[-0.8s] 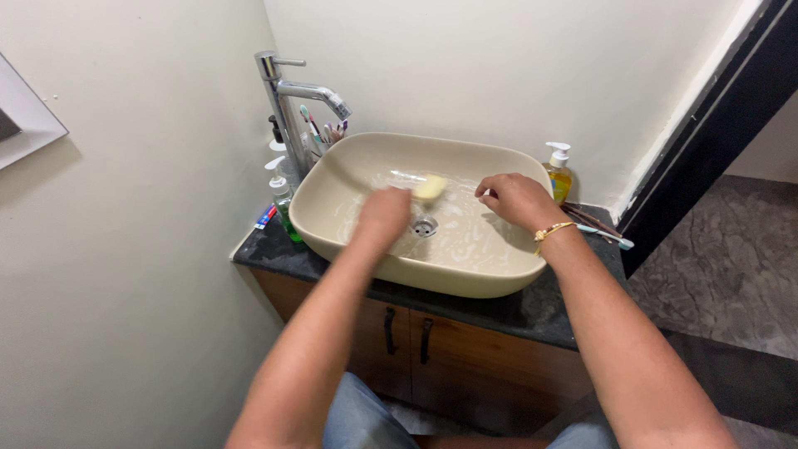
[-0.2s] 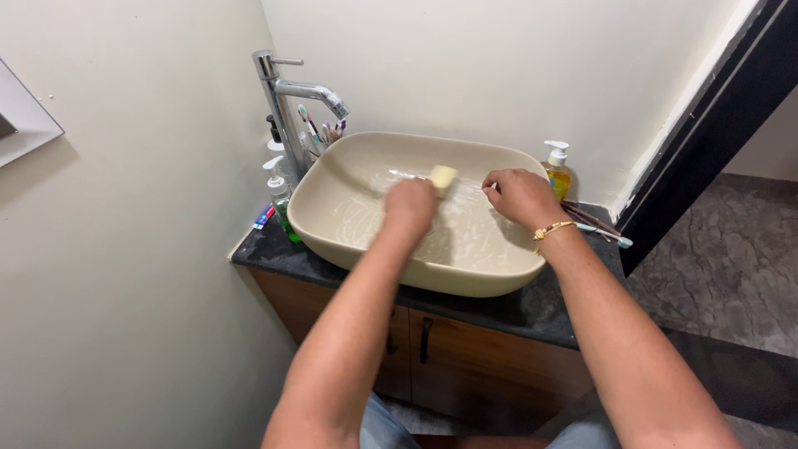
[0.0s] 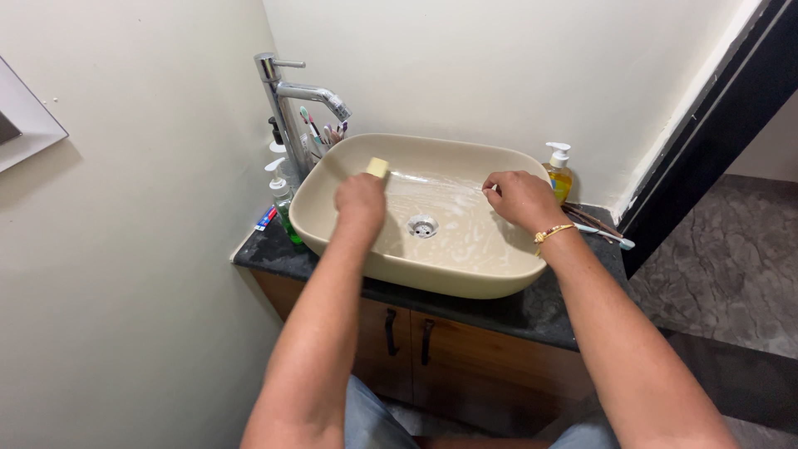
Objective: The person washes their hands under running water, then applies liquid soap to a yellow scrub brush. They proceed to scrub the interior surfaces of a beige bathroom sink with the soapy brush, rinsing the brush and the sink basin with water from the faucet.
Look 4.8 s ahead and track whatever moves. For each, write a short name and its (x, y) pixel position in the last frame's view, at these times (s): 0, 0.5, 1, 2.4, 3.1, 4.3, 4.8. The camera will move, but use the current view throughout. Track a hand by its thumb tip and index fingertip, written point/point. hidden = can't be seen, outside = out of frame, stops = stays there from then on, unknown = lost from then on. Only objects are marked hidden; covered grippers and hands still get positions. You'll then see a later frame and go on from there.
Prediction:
yellow scrub brush: (377, 171) (390, 167) (447, 180) (468, 190) (470, 238) (431, 224) (399, 246)
left hand: (372, 192)/(372, 193) (386, 185)/(386, 189) (435, 198)/(434, 201) (464, 163)/(472, 190) (413, 173)/(409, 176) (416, 174)/(409, 177) (374, 156)/(355, 148)
right hand: (489, 191)/(487, 191) (487, 191)/(488, 192) (487, 191)/(486, 191) (487, 202)/(482, 201) (508, 224)/(511, 228) (465, 222)/(469, 227) (427, 238)/(432, 238)

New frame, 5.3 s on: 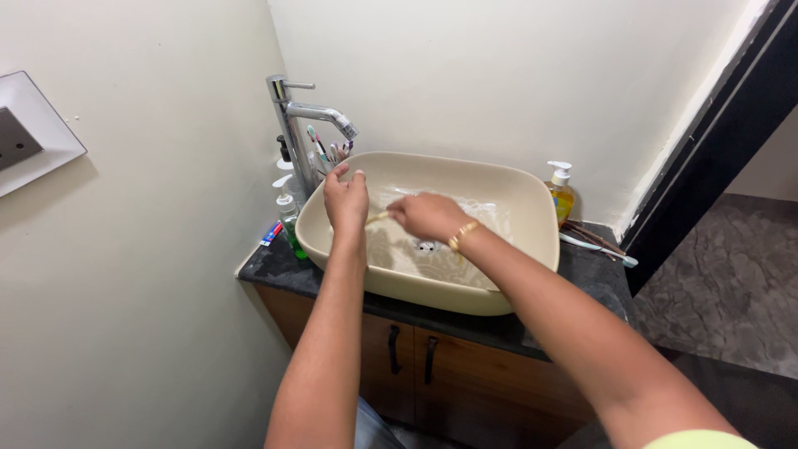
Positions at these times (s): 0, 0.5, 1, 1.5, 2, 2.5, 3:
yellow scrub brush: (377, 217) (380, 189) (386, 182) (382, 196) (440, 197) (428, 191) (453, 198)
left hand: (359, 173)/(346, 167) (357, 174)/(341, 166) (363, 175)/(341, 166) (364, 175)/(341, 166) (374, 178)/(348, 163) (388, 188)/(359, 162) (397, 192)/(368, 167)
right hand: (396, 215)/(393, 215) (406, 193)/(406, 194) (413, 199)/(404, 181) (401, 211)/(400, 202) (467, 214)/(459, 196) (459, 195)/(446, 193) (484, 198)/(481, 199)

